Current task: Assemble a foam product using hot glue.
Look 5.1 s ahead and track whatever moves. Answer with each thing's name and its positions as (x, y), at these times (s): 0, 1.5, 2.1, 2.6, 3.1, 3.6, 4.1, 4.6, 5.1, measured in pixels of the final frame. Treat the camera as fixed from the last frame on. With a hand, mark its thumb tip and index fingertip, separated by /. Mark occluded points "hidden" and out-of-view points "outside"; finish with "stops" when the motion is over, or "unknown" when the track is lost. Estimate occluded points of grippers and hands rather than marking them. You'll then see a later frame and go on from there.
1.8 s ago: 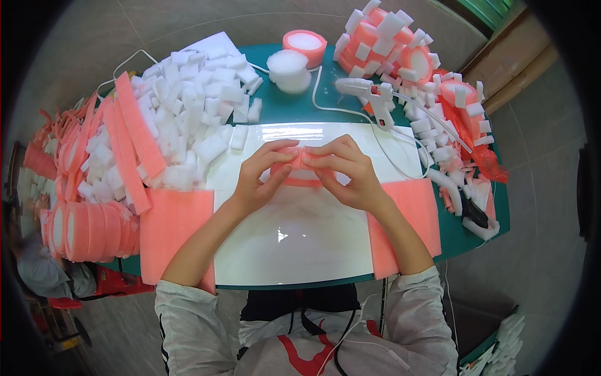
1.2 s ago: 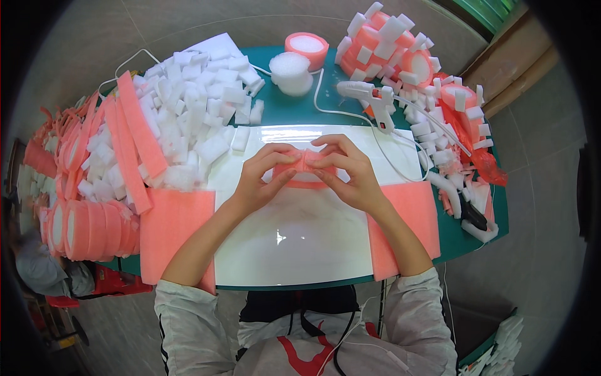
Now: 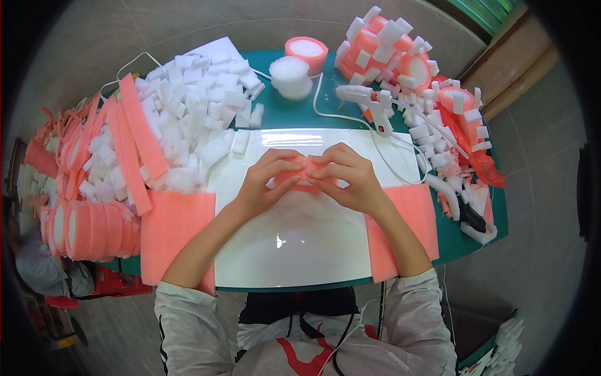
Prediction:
left hand: (298, 180)/(301, 168) (292, 179)/(305, 167) (294, 183)/(307, 166) (294, 181)/(303, 153) (287, 171)/(293, 147) (290, 180)/(303, 167) (286, 168)/(294, 151) stops
right hand: (313, 184)/(318, 176) (305, 181)/(319, 177) (303, 178)/(317, 177) (306, 176)/(320, 175) (307, 173)/(322, 174) (308, 179)/(320, 175) (315, 173)/(310, 151) (319, 165)/(314, 142) (315, 168)/(312, 149)

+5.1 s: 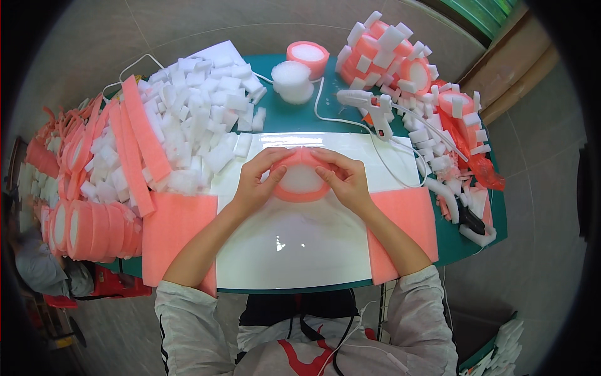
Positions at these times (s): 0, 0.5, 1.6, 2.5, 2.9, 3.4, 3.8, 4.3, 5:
white hot glue gun: (372, 105) (372, 105) (372, 105) (372, 105) (372, 105) (372, 105) (408, 94) (396, 110) (364, 148)
left hand: (285, 168)/(292, 151) (286, 164)/(296, 150) (309, 201)/(295, 149) (311, 197)/(311, 164) (312, 204)/(313, 167) (312, 212)/(323, 186) (310, 204)/(314, 170) (311, 202)/(312, 167) (313, 199)/(313, 165)
right hand: (316, 171)/(313, 153) (316, 168)/(313, 153) (309, 195)/(300, 178) (306, 180)/(307, 153) (366, 138)/(378, 132) (373, 125)/(384, 112) (400, 118)/(405, 110) (386, 136)/(393, 123) (370, 160)/(385, 131)

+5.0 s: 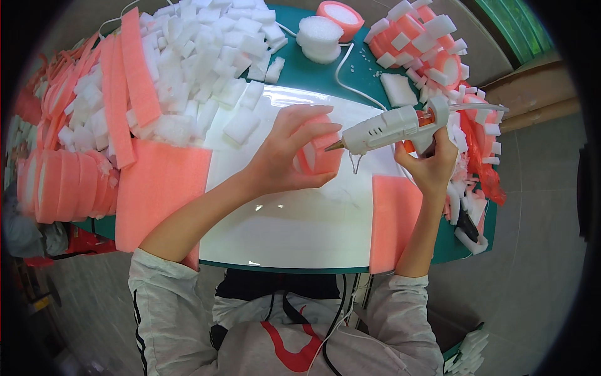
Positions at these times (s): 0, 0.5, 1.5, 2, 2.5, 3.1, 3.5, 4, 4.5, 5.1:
pink foam ring with white foam disc: (319, 148) (319, 147) (319, 148) (317, 147) (316, 148) (311, 144) (316, 154) (320, 160) stops
white hot glue gun: (399, 127) (398, 126) (404, 125) (427, 108) (406, 90) stops
left hand: (325, 171)/(337, 132) (325, 171)/(337, 132) (325, 170)/(336, 132) (323, 171)/(333, 130) (322, 171)/(334, 135) (321, 169)/(329, 127) (323, 184)/(338, 141) (323, 191)/(343, 152) (324, 174)/(341, 147) (320, 169)/(330, 149)
right hand: (395, 142)/(418, 115) (396, 141)/(417, 117) (405, 140)/(424, 118) (415, 124)/(432, 112) (404, 110)/(415, 103) (401, 130)/(413, 127) (346, 161)/(360, 122) (327, 179)/(326, 137) (325, 171)/(327, 137) (329, 173)/(331, 138)

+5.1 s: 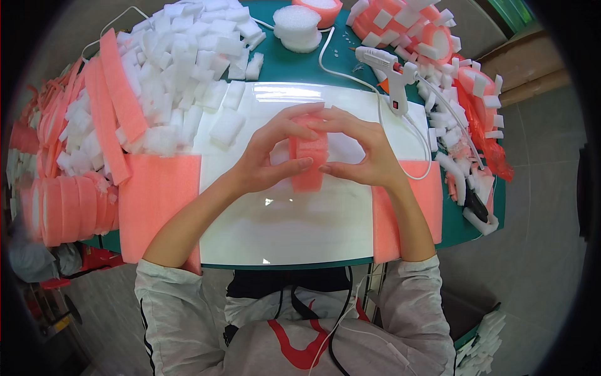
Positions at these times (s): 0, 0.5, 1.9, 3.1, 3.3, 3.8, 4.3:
right hand: (318, 165)/(315, 128) (316, 159)/(324, 134) (315, 154)/(328, 147) (315, 149)/(326, 143) stops

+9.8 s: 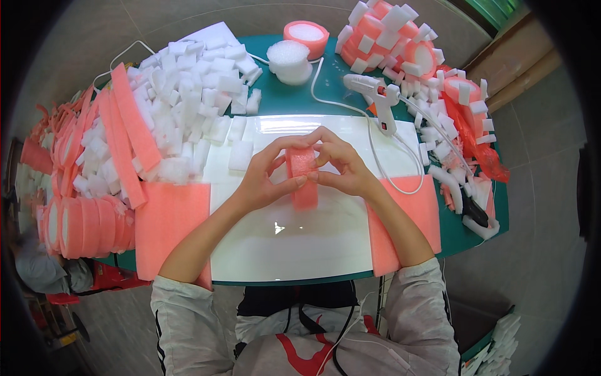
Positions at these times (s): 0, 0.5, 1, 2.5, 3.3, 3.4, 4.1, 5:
left hand: (304, 180)/(305, 155) (303, 180)/(304, 157) (305, 180)/(306, 160) (309, 184)/(314, 154) (307, 181)/(315, 156) (307, 181)/(315, 156) (307, 181)/(315, 158) (310, 186)/(317, 162)
right hand: (308, 180)/(319, 172) (308, 179)/(302, 163) (308, 181)/(306, 170) (307, 177)/(307, 168) (310, 174)/(305, 166) (310, 174)/(304, 166) (309, 177)/(302, 166) (299, 199)/(288, 142)

